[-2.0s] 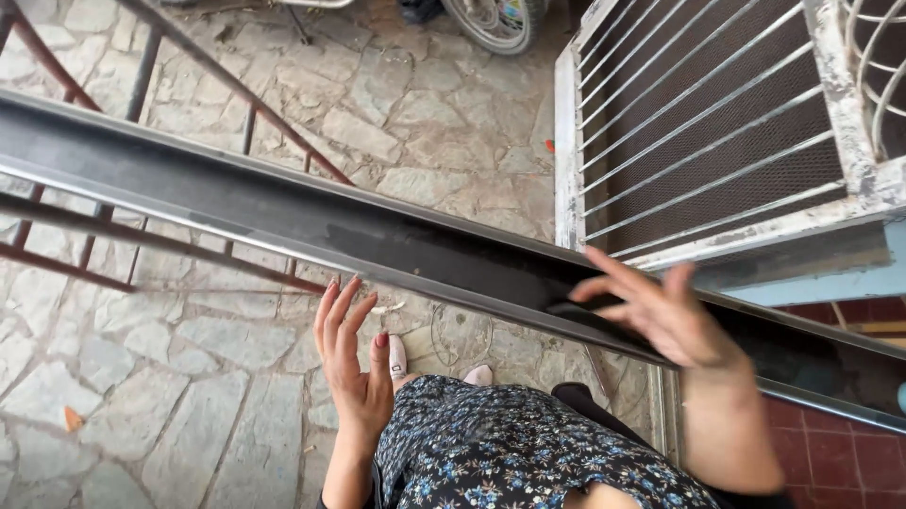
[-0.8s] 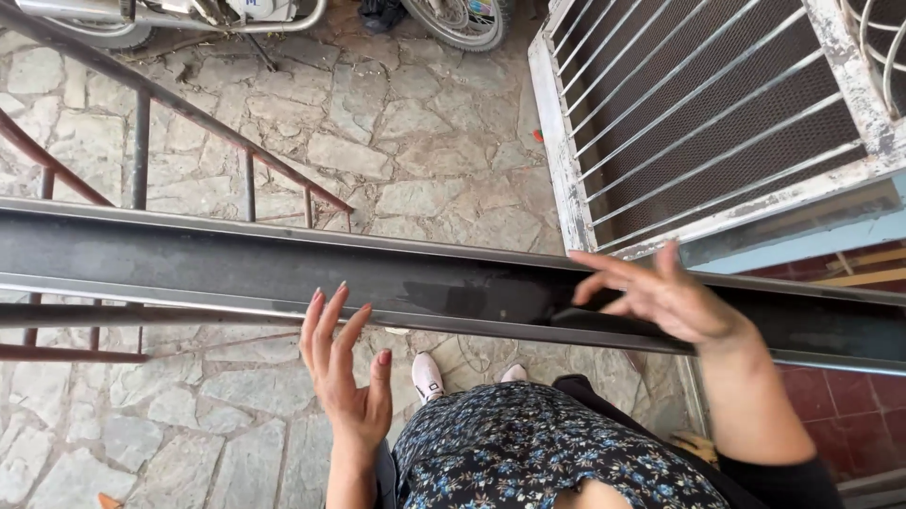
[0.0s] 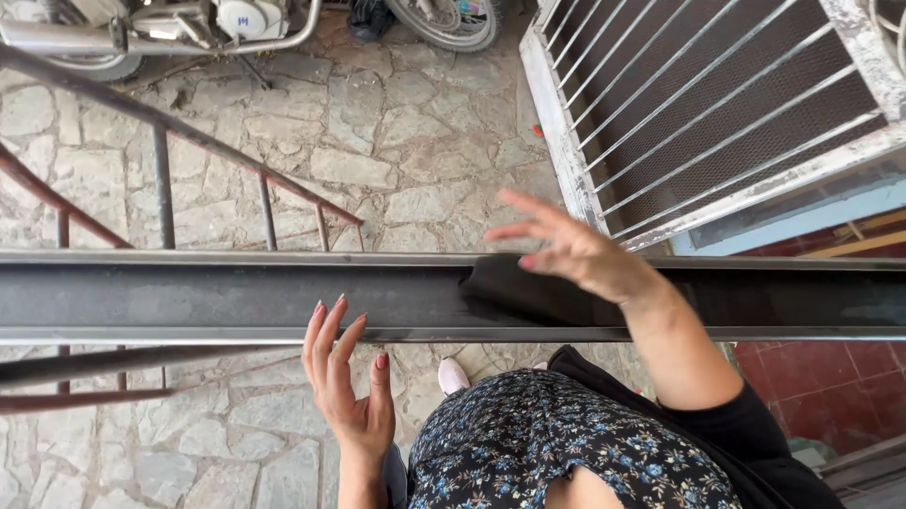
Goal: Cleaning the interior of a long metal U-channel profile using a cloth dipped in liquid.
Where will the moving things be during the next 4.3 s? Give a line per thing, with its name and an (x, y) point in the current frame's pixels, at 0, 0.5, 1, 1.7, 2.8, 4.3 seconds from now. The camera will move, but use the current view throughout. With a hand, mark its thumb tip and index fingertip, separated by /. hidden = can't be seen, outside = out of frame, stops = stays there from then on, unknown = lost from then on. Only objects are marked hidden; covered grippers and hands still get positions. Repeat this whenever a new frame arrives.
small black wiping cloth: (518, 287) (599, 249) (670, 278) (746, 324) (728, 290) (425, 289)
left hand: (377, 356)/(366, 322) (564, 367)/(575, 333) (668, 367)/(655, 324) (732, 338)/(725, 329) (684, 262)/(688, 266) (339, 262)/(359, 269)
right hand: (526, 268)/(503, 197) (642, 233)/(655, 184) (728, 277)/(760, 233) (814, 349)/(791, 330) (791, 261)/(755, 244) (533, 243)/(488, 249)

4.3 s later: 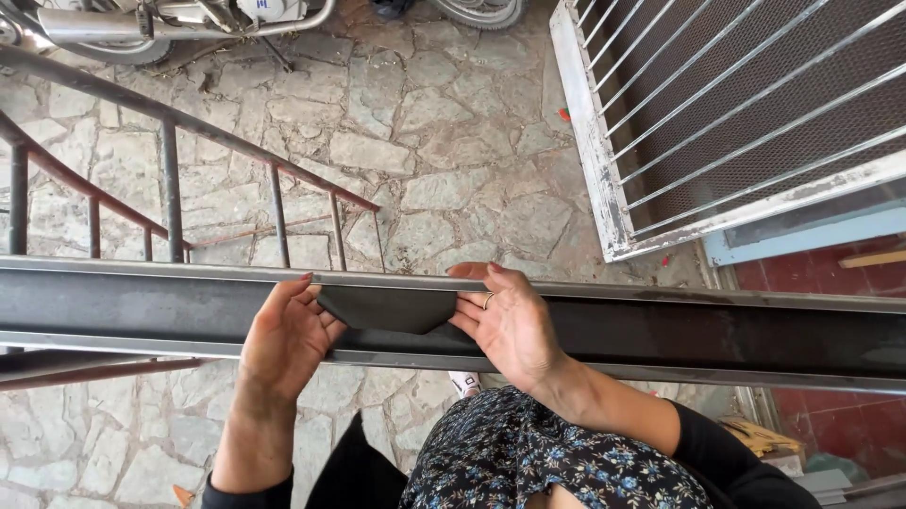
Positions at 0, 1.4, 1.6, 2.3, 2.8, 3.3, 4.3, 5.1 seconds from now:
small black wiping cloth: (388, 308) (838, 330) (831, 331) (594, 317) (363, 308) (386, 308) (837, 331) (819, 380)
left hand: (305, 276)/(326, 283) (753, 290)/(732, 284) (723, 284)/(690, 296) (379, 299)/(416, 283) (274, 335)/(303, 306) (249, 349)/(253, 317) (548, 362)/(546, 325) (746, 371)/(768, 360)
right hand: (500, 267)/(458, 268) outside outside (749, 293)/(708, 277) (436, 261)/(455, 244) (501, 272)/(491, 249) outside outside

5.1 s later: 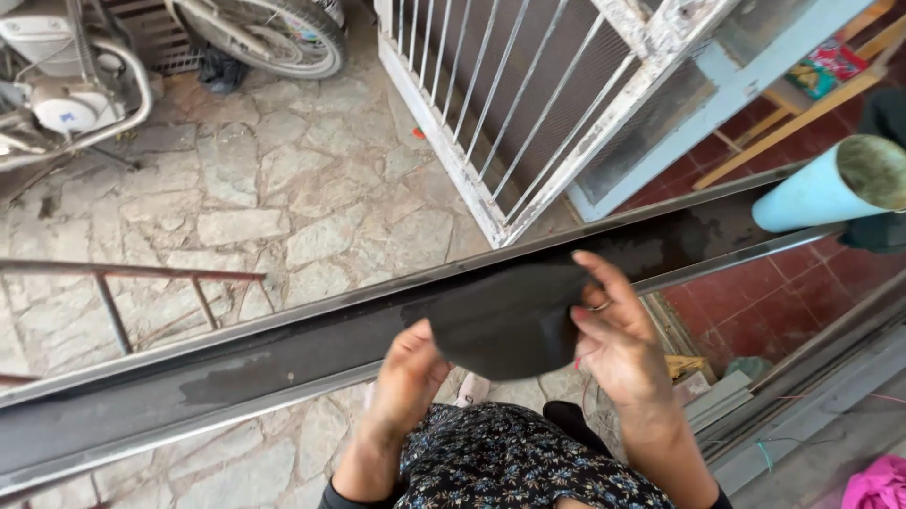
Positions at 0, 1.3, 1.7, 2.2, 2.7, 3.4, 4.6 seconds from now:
small black wiping cloth: (507, 321) (425, 329) (492, 326) (302, 345) (399, 341) (423, 322) (405, 313)
left hand: (451, 334)/(472, 316) (499, 413)/(442, 331) (541, 414)/(503, 314) (384, 313)/(308, 312) (527, 336)/(496, 288) (424, 350)/(454, 324) (390, 355)/(420, 312)
right hand: (582, 316)/(581, 256) (596, 496)/(598, 452) (621, 429)/(614, 386) (690, 370)/(671, 341) (717, 345)/(697, 322) (600, 357)/(597, 334) (543, 412)/(548, 385)

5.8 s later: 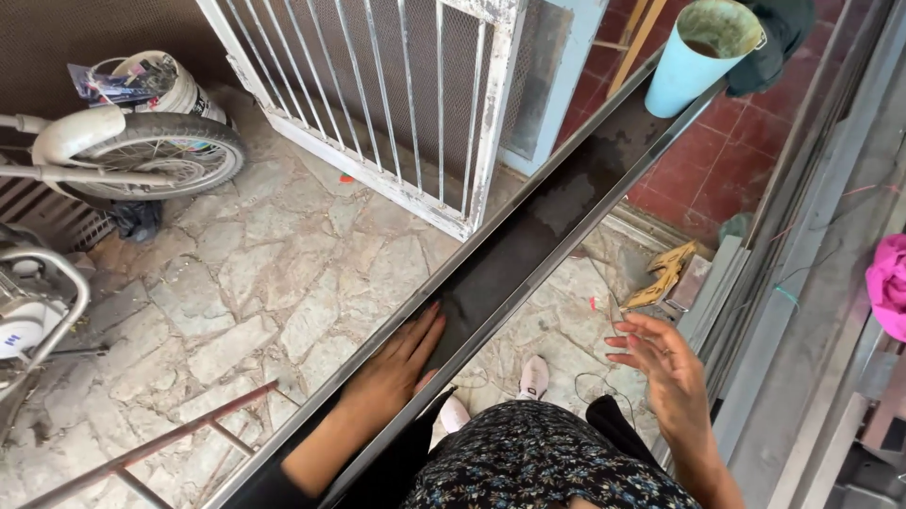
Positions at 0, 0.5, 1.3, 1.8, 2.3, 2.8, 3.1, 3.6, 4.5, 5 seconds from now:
small black wiping cloth: (436, 331) (476, 276) (443, 314) (531, 219) (454, 299) (509, 236) (512, 246) (483, 276) (297, 486) outside
left hand: (438, 367)/(450, 314) (450, 320)/(495, 274) (421, 352)/(466, 316) (506, 260)/(550, 225) (461, 335)/(471, 290) (522, 268)/(534, 224) (467, 281)/(532, 244) (462, 317)/(500, 280) outside/(315, 479) outside
right hand: (632, 342)/(625, 319) (621, 334)/(611, 306) (635, 331)/(628, 306) (616, 317)/(611, 293) (659, 346)/(653, 324) (647, 336)/(639, 309) (623, 332)/(618, 297) (596, 354)/(597, 321) (496, 433)/(510, 397) outside/(554, 470)

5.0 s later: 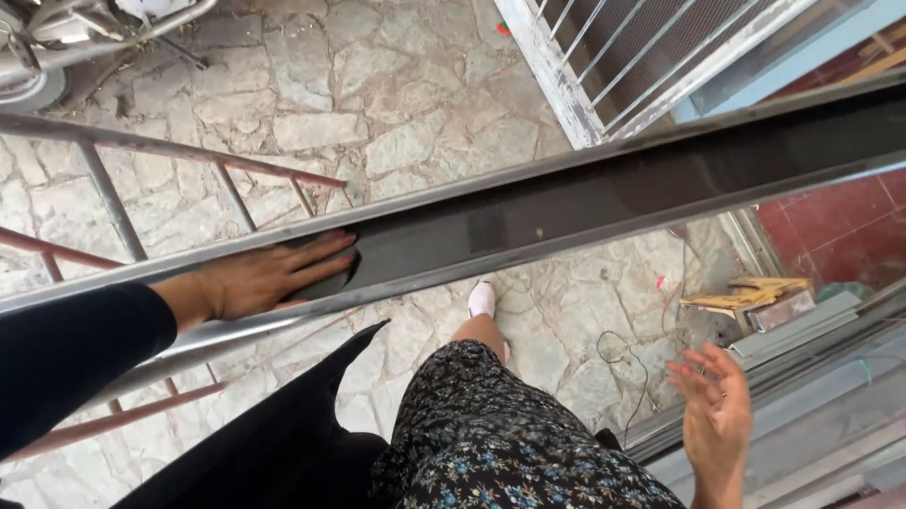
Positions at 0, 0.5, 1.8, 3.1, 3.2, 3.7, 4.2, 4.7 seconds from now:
small black wiping cloth: (326, 273) (331, 282) (409, 244) (680, 155) (605, 174) (715, 148) (703, 159) (812, 131)
left hand: (313, 304)/(352, 260) (320, 311)/(358, 266) (414, 284)/(445, 242) (626, 167)/(707, 160) (561, 194)/(636, 177) (655, 162)/(751, 154) (647, 179)/(738, 161) (746, 153)/(833, 136)
right hand: (687, 374)/(707, 347) (627, 388)/(648, 359) (481, 339)/(519, 321) (703, 393)/(709, 379) (701, 388)/(707, 372) (757, 319)/(758, 304) (821, 290)/(816, 279) (876, 280)/(860, 266)

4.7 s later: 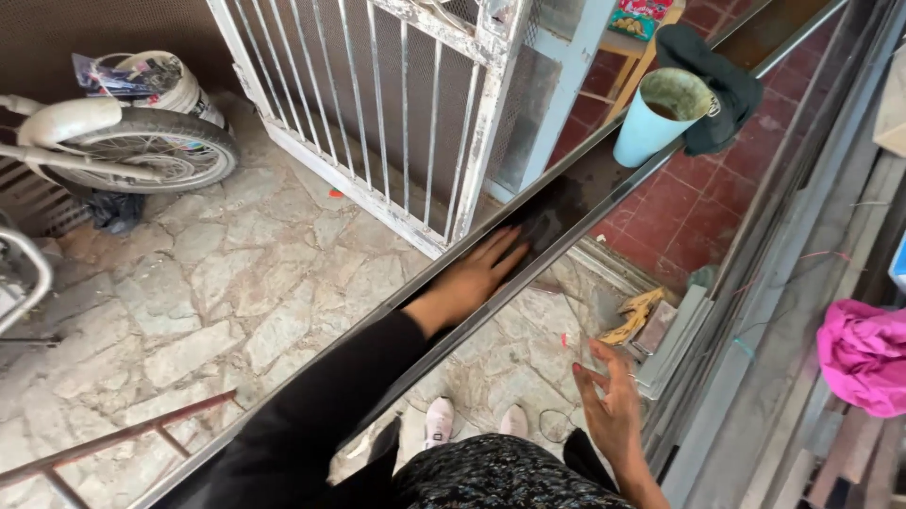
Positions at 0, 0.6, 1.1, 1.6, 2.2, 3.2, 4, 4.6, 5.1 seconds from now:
small black wiping cloth: (503, 249) (507, 238) (523, 225) (526, 221) (496, 258) (472, 271) outside (277, 428) (352, 363)
left hand: (470, 282)/(517, 247) (466, 272)/(526, 239) (478, 255)/(538, 225) (485, 250)/(548, 217) (460, 291)/(513, 258) (468, 305)/(495, 268) outside (259, 462)/(298, 418) (334, 396)/(372, 353)
right hand: (580, 365)/(588, 339) (611, 370)/(617, 341) (619, 374)/(624, 347) (620, 365)/(626, 344) (617, 372)/(628, 345) (606, 377)/(609, 347) (422, 484)/(453, 439) (396, 508)/(437, 454) (406, 485)/(436, 441)

